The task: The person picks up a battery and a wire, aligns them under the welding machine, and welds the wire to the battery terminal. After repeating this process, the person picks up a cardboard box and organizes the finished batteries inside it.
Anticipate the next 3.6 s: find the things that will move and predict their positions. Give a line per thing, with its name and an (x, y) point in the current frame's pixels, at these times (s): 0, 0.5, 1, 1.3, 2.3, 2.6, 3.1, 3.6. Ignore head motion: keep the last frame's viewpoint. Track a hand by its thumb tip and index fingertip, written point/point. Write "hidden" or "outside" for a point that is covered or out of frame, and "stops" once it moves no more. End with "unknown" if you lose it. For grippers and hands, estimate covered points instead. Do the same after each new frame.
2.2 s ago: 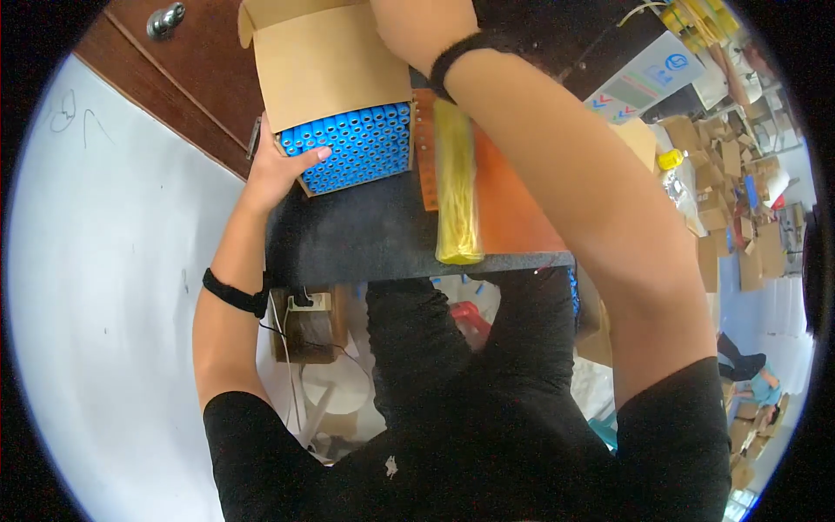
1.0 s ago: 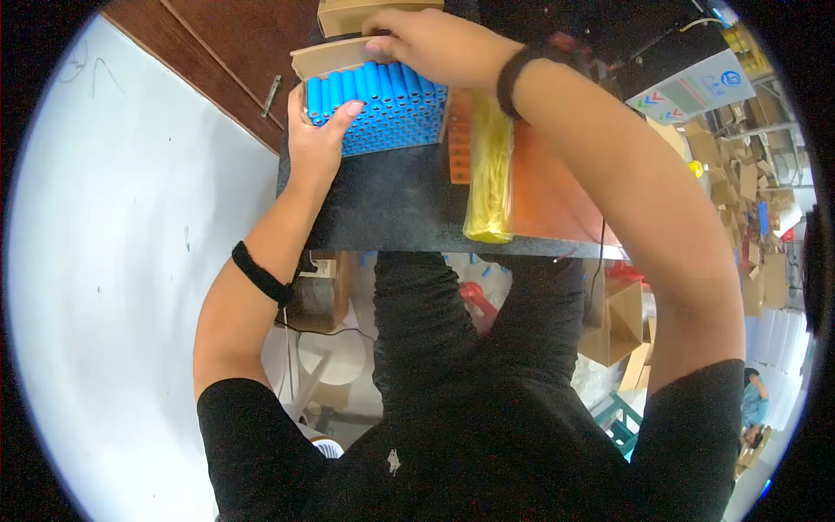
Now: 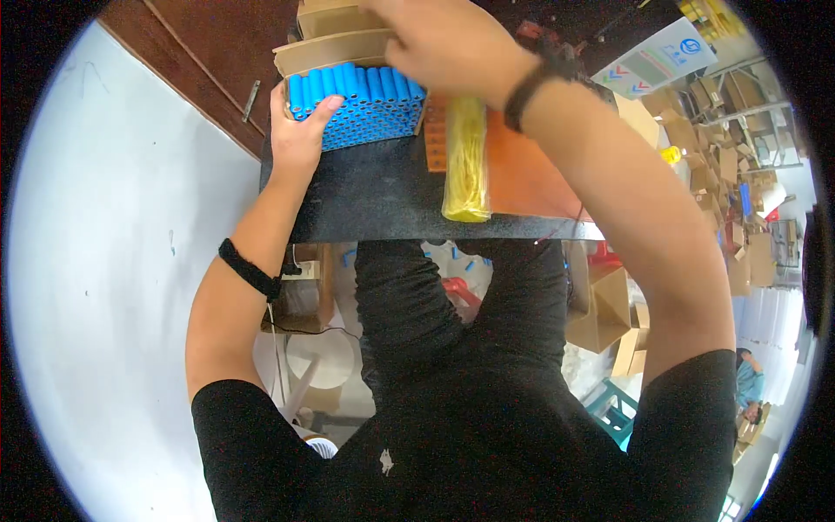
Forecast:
blue cylindrical battery: hidden hidden hidden hidden hidden (272, 99) (292, 125) (381, 173)
left hand: (339, 96)/(301, 76) (327, 105)/(284, 84) (261, 125)/(214, 123) (359, 262)/(354, 240) (301, 93)/(297, 72) (286, 100)/(279, 78) (299, 149)/(283, 119) (384, 199)/(373, 170)
right hand: (386, 30)/(385, 17) (373, 119)/(380, 122) (598, 278)/(583, 276) (629, 299)/(623, 297) (617, 233)/(616, 228) (616, 201)/(617, 197) (675, 175)/(674, 170) (636, 143)/(636, 141)

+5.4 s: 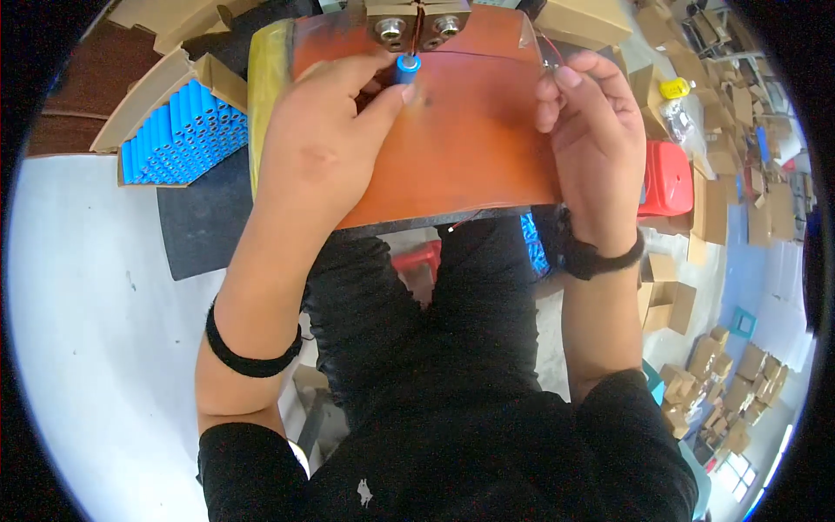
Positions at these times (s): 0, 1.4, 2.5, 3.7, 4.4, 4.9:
blue cylindrical battery: hidden hidden hidden hidden (377, 112) (393, 89)
red and black wire with white connector: (522, 55) (505, 42) (462, 87) hidden hidden hidden
left hand: (402, 93)/(381, 69) (412, 97)/(391, 73) (424, 91)/(395, 67) (161, 119)/(152, 98) (368, 129)/(369, 97) (385, 115)/(387, 77)
right hand: (573, 76)/(572, 63) (559, 71)/(552, 55) (473, 57)/(483, 50) (634, 234)/(640, 226) (635, 139)/(637, 131) (703, 139)/(701, 127)

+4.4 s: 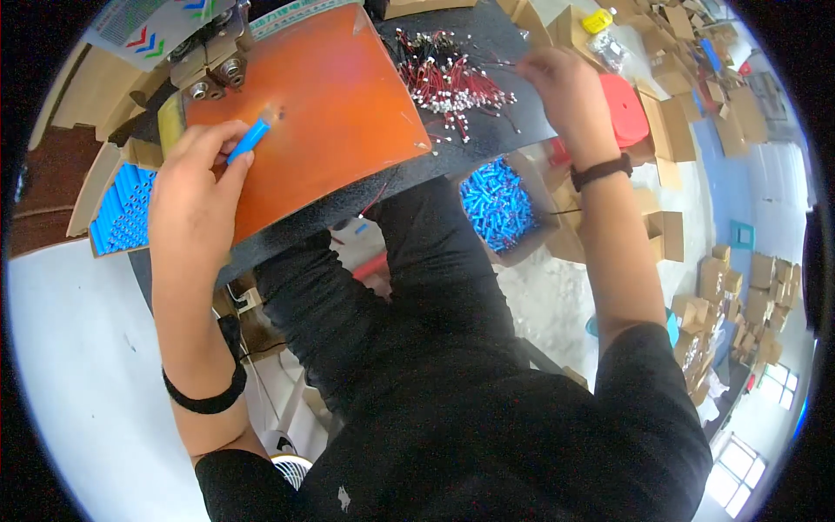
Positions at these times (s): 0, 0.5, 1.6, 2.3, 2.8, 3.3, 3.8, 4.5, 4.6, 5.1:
blue cylindrical battery: (249, 140) (254, 117) (264, 96) (269, 115) (260, 96) (331, 85) (425, 84) hidden hidden hidden
red and black wire with white connector: (500, 64) hidden (336, 41) (315, 59) (288, 50) (372, 47) (467, 61) hidden hidden hidden
left hand: (245, 156)/(241, 131) (253, 140)/(248, 110) (275, 116)/(253, 95) (273, 128)/(257, 109) (272, 108)/(256, 102) (272, 105)/(257, 105) (170, 166)/(155, 152) (129, 171)/(113, 152) (125, 172)/(110, 150) (97, 212)/(91, 180)
right hand: (524, 69)/(527, 61) (581, 33)/(578, 23) (419, 19)/(424, 2) (404, 21)/(414, 5) (320, 32)/(320, 18) (304, 37)/(302, 25) (505, 54)/(504, 37) (517, 109)/(519, 94) (497, 103)/(500, 95) (576, 65)/(579, 63)

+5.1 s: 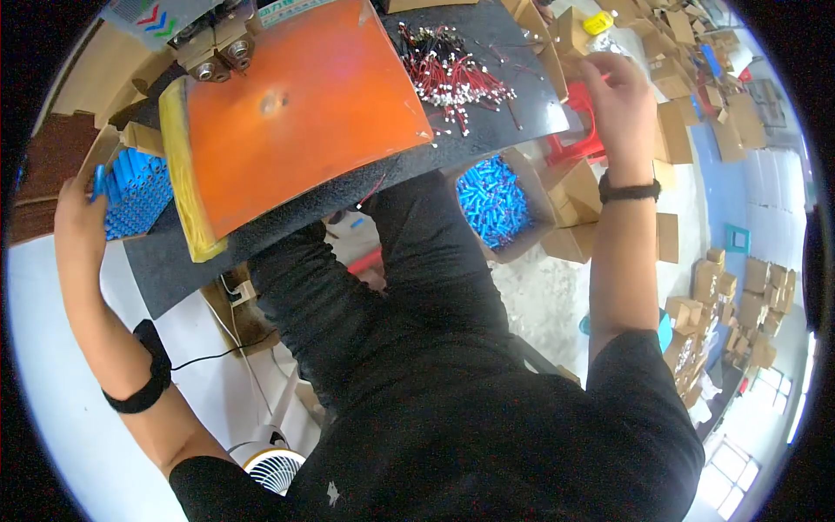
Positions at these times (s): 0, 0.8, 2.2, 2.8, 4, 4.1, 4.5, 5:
blue cylindrical battery: (99, 183) (147, 151) (264, 88) (262, 86) (337, 102) (454, 126) (508, 159) (536, 179)
red and black wire with white connector: hidden hidden (339, 55) (317, 61) (386, 66) (506, 103) (544, 150) (562, 175)
left hand: (95, 199)/(90, 167) (151, 168)/(144, 132) (278, 105)/(262, 85) (270, 101)/(261, 86) (261, 122)/(248, 106) (180, 151)/(169, 146) (117, 182)/(111, 161) (110, 224)/(105, 205)
right hand: (576, 65)/(580, 63) outside (415, 76)/(411, 62) (339, 53)/(338, 51) (437, 60)/(425, 56) (544, 97)/(531, 91) (559, 186)/(558, 188) (571, 178)/(569, 179)

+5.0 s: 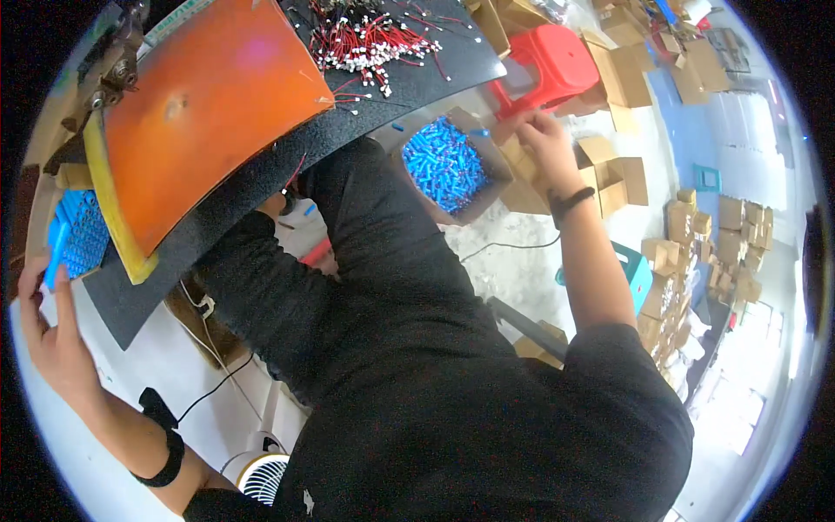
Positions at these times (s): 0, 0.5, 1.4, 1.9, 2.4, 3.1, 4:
blue cylindrical battery: (56, 256) (161, 164) (171, 127) (169, 105) (170, 96) (180, 122) (173, 85)
red and black wire with white connector: hidden hidden (380, 14) (260, 53) (248, 62) (203, 52) (181, 82)
left hand: (59, 273)/(53, 256) (163, 176)/(152, 149) (181, 140)/(165, 118) (176, 117)/(163, 101) (179, 107)/(166, 93) (181, 123)/(170, 108) (180, 99)/(174, 90)
right hand: (517, 127)/(515, 128) (505, 92)/(507, 80) (426, 25)/(420, 14) (322, 68)/(313, 61) (310, 70)/(303, 65) (267, 61)/(263, 50) (211, 78)/(206, 80)

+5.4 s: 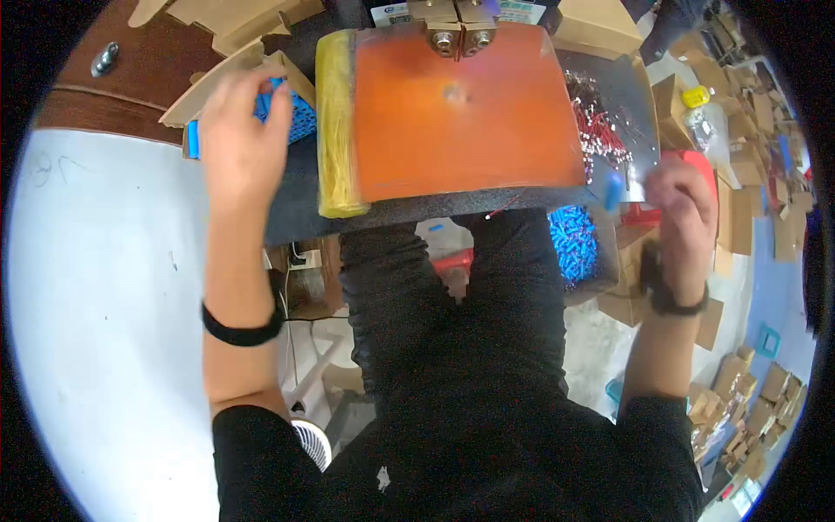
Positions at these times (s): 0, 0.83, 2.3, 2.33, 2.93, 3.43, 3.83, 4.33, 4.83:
blue cylindrical battery: hidden (285, 102) (453, 79) (451, 79) (454, 75) (455, 72) (459, 71) (468, 84) (464, 72)
red and black wire with white connector: hidden hidden (550, 99) (549, 98) (547, 95) (538, 93) (538, 97) (534, 63) hidden
left hand: (316, 88)/(291, 70) (283, 119)/(275, 97) (457, 100)/(439, 71) (456, 99)/(438, 69) (461, 95)/(441, 65) (459, 93)/(432, 66) (461, 93)/(436, 67) (474, 117)/(467, 83) (471, 90)/(457, 67)
right hand: (663, 194)/(657, 193) (652, 216)/(656, 204) (603, 139)/(612, 128) (604, 135)/(614, 125) (610, 133)/(609, 121) (600, 129)/(600, 120) (598, 131)/(598, 121) (565, 103)/(566, 87) unknown

